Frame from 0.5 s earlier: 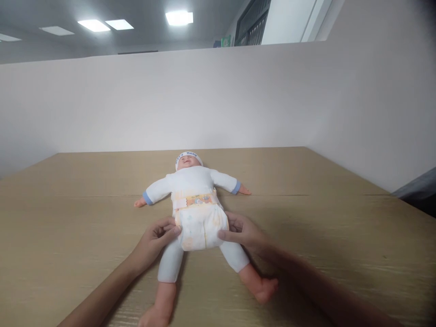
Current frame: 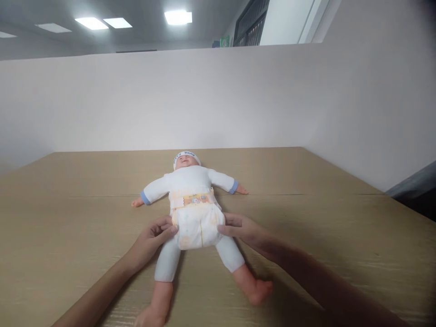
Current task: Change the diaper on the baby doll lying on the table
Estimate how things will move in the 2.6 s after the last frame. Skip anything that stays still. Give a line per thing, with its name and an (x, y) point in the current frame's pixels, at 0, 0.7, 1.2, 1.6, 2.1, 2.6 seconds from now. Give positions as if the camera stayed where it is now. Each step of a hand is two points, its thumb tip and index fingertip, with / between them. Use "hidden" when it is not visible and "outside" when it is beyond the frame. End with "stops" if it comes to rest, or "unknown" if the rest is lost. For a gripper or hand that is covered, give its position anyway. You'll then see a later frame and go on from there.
left hand: (177, 226)/(176, 236) (176, 223)/(177, 231) (174, 220)/(172, 230) (154, 207)/(154, 212) (162, 193)/(155, 185) (164, 193)/(157, 187)
right hand: (216, 228)/(209, 228) (217, 214)/(219, 224) (219, 212)/(220, 220) (237, 202)/(236, 207) (231, 190)/(231, 177) (223, 195)/(226, 184)

